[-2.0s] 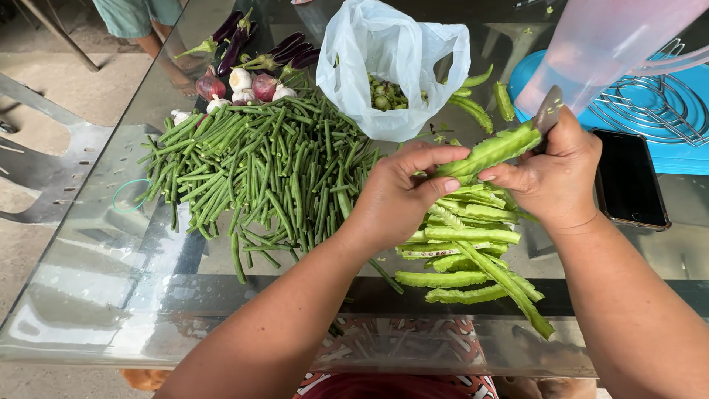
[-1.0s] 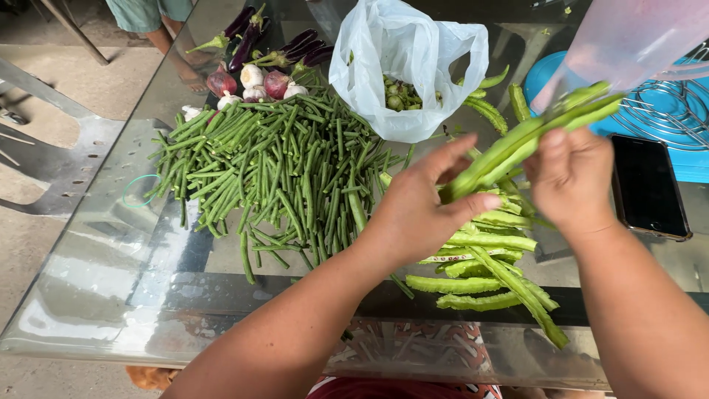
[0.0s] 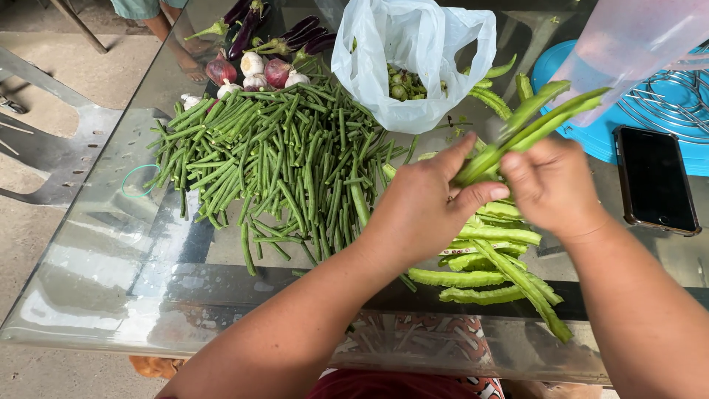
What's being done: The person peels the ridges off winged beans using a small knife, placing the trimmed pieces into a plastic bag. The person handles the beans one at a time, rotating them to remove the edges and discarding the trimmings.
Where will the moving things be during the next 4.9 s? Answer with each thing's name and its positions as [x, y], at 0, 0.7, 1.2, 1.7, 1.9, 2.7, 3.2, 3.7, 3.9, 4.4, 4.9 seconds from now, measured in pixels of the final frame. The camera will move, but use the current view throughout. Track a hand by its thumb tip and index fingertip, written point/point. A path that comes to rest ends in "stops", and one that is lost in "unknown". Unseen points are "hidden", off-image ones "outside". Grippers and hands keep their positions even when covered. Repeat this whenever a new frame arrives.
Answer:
small knife: [498, 137] [483, 135] [537, 208] [609, 137] [614, 138] [470, 99] [447, 89] [444, 93] [439, 84] [434, 94] [513, 81]
long winged bean: [524, 133] [527, 109] [496, 176] hidden hidden hidden hidden hidden hidden hidden hidden
curved winged bean: [492, 101] [492, 101] [492, 101] [492, 101] [522, 115] [432, 57] [382, 32] [389, 42] [389, 45] [381, 43] [460, 72]
left hand: [499, 186]/[477, 138] [481, 165]/[477, 139] [488, 205]/[486, 153] [469, 146]/[498, 134] [508, 104]/[524, 99] [426, 65]/[416, 64] [360, 22]/[353, 25] [371, 32]/[357, 33] [375, 33]/[358, 34] [369, 28]/[357, 28] [457, 75]/[455, 46]
right hand: [501, 158]/[501, 158] [482, 162]/[491, 157] [528, 169]/[552, 216] [658, 70]/[597, 146] [619, 88]/[598, 126] [436, 42]/[457, 83] [430, 18]/[434, 75] [435, 5]/[435, 73] [422, 18]/[430, 69] [418, 37]/[426, 75] [510, 46]/[496, 87]

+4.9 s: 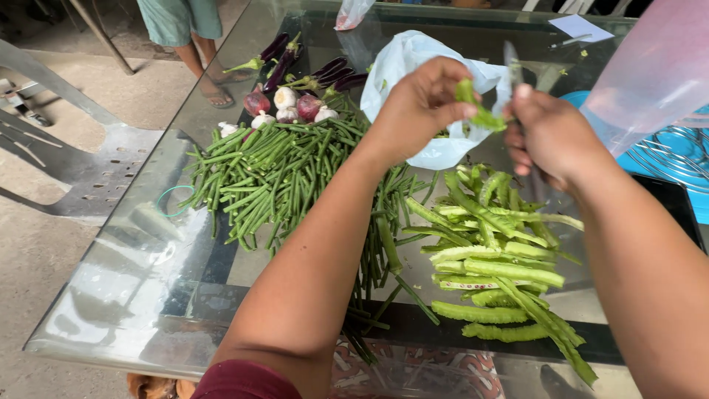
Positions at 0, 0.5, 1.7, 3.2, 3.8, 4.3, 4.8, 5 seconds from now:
small knife: [521, 116] [565, 154] [610, 130] hidden [588, 100] [474, 127] [464, 121] [453, 115]
curved winged bean: [476, 107] [533, 158] [594, 140] [478, 171] hidden hidden hidden hidden
short winged bean: [536, 124] [536, 124] [536, 124] [536, 124] [519, 107] [439, 96] [401, 67] [405, 79]
left hand: [472, 109]/[471, 84] [529, 178]/[528, 151] [559, 171]/[564, 148] [499, 133]/[493, 134] [513, 111]/[518, 67] [437, 107]/[420, 111] [394, 56]/[399, 63] [399, 78]/[406, 82]
right hand: [518, 86]/[505, 120] [524, 182]/[586, 171] [574, 158]/[585, 147] [530, 178]/[543, 193] [543, 119]/[569, 115] [445, 83]/[461, 122] [463, 49]/[447, 107] [436, 60]/[441, 106]

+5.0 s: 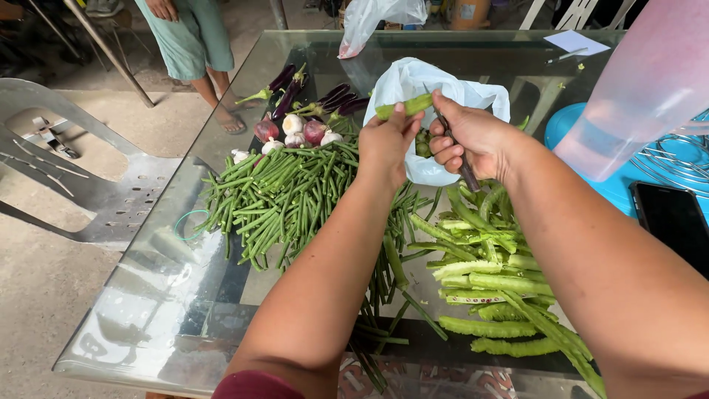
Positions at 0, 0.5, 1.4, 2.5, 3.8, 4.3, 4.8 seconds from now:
small knife: [452, 139] [461, 136] [576, 185] [607, 162] [559, 229] [586, 181] [499, 132]
short winged bean: [404, 106] [407, 106] [539, 182] [584, 173] [542, 184] [512, 203] [497, 193]
slender winged bean: [493, 132] [493, 132] [493, 132] [493, 132] [493, 132] [493, 132] [477, 127]
left hand: [399, 105]/[406, 108] [404, 101]/[408, 103] [537, 194]/[522, 176] [549, 194]/[551, 174] [527, 204]/[564, 146] [498, 214]/[497, 205] [489, 215]/[480, 193]
right hand: [432, 88]/[440, 131] [443, 103]/[454, 132] [529, 204]/[588, 200] [565, 188]/[587, 172] [562, 195]/[552, 232] [592, 167]/[571, 199] [493, 147]/[503, 132]

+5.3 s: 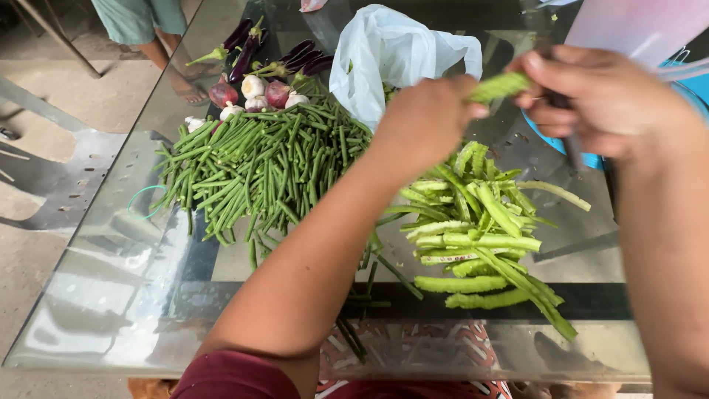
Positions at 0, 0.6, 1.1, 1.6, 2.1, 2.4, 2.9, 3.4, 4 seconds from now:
small knife: [559, 105] [449, 103] [438, 103] [445, 98] [496, 74] [531, 58] [569, 136] [584, 131] [589, 125]
white plastic bag: [399, 64] [399, 64] [399, 64] [399, 64] [413, 79] [413, 72] stops
slender winged bean: [497, 88] [417, 87] [377, 66] [369, 66] [413, 98] [467, 106] [527, 154] [539, 149] [553, 141]
left hand: [479, 111]/[466, 101] [406, 84]/[393, 96] [380, 66]/[380, 63] [369, 64]/[356, 51] [417, 98]/[417, 76] [471, 133]/[463, 105] [510, 181]/[516, 150] [521, 177]/[530, 144] [534, 164]/[543, 137]
right hand: [534, 69]/[526, 87] [419, 57]/[437, 97] [413, 47]/[424, 95] [422, 50]/[434, 95] [443, 59]/[472, 75] [507, 78]/[530, 78] [513, 172]/[582, 154] [524, 162]/[577, 148] [534, 159]/[583, 142]

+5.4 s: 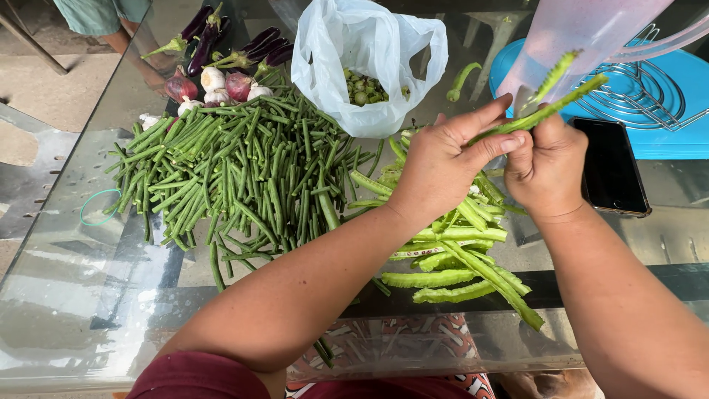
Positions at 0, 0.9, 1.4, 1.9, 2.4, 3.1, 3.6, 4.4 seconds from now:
small knife: [524, 106] [528, 107] [504, 187] [484, 66] [507, 98] [418, 102] [411, 91] [402, 89]
slender winged bean: [537, 113] [563, 110] [469, 138] hidden hidden hidden hidden hidden
smooth curved green pod: [463, 79] [463, 79] [463, 79] [465, 80] [434, 70] [375, 63] [328, 22] [361, 51]
left hand: [515, 142]/[509, 98] [513, 138]/[513, 106] [493, 145]/[501, 109] [467, 209]/[480, 170] [411, 48]/[429, 60] [370, 99]/[360, 72] [315, 25]/[305, 22] [338, 60]/[332, 61]
right hand: [505, 131]/[514, 122] [514, 121]/[517, 124] [502, 140]/[496, 191] [456, 87]/[491, 84] [471, 99]/[481, 94] [373, 63]/[404, 98] [386, 22]/[395, 77] [375, 28]/[391, 76]

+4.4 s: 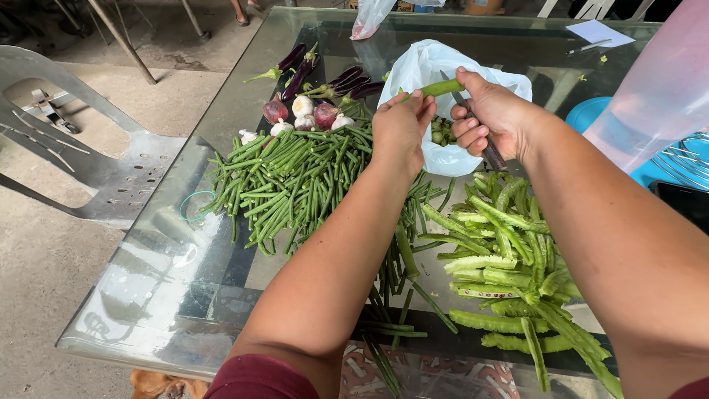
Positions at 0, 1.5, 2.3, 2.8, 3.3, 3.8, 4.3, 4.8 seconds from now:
small knife: [474, 124] [501, 157] [584, 87] [568, 155] [598, 174] [550, 184] [592, 190] [572, 265]
white plastic bag: [450, 104] [440, 99] [556, 87] [567, 94] stops
smooth curved green pod: [439, 89] [388, 80] [475, 83] hidden hidden hidden hidden hidden
pile of sliced winged beans: [507, 260] [507, 260] [507, 260] [507, 260] [507, 260] [492, 224] [478, 236] [478, 236]
left hand: [416, 94]/[408, 94] [420, 98]/[416, 104] [462, 112]/[451, 99] [416, 111]/[403, 97] [517, 184]/[531, 159] [538, 318]/[541, 304] [463, 150]/[467, 146] [487, 117]/[485, 107]
right hand: [456, 70]/[467, 113] [463, 122]/[473, 132] [567, 97]/[599, 82] [554, 157]/[566, 146] [598, 196]/[604, 180] [556, 211]/[557, 193] [581, 203]/[601, 190] [562, 236]/[588, 250]

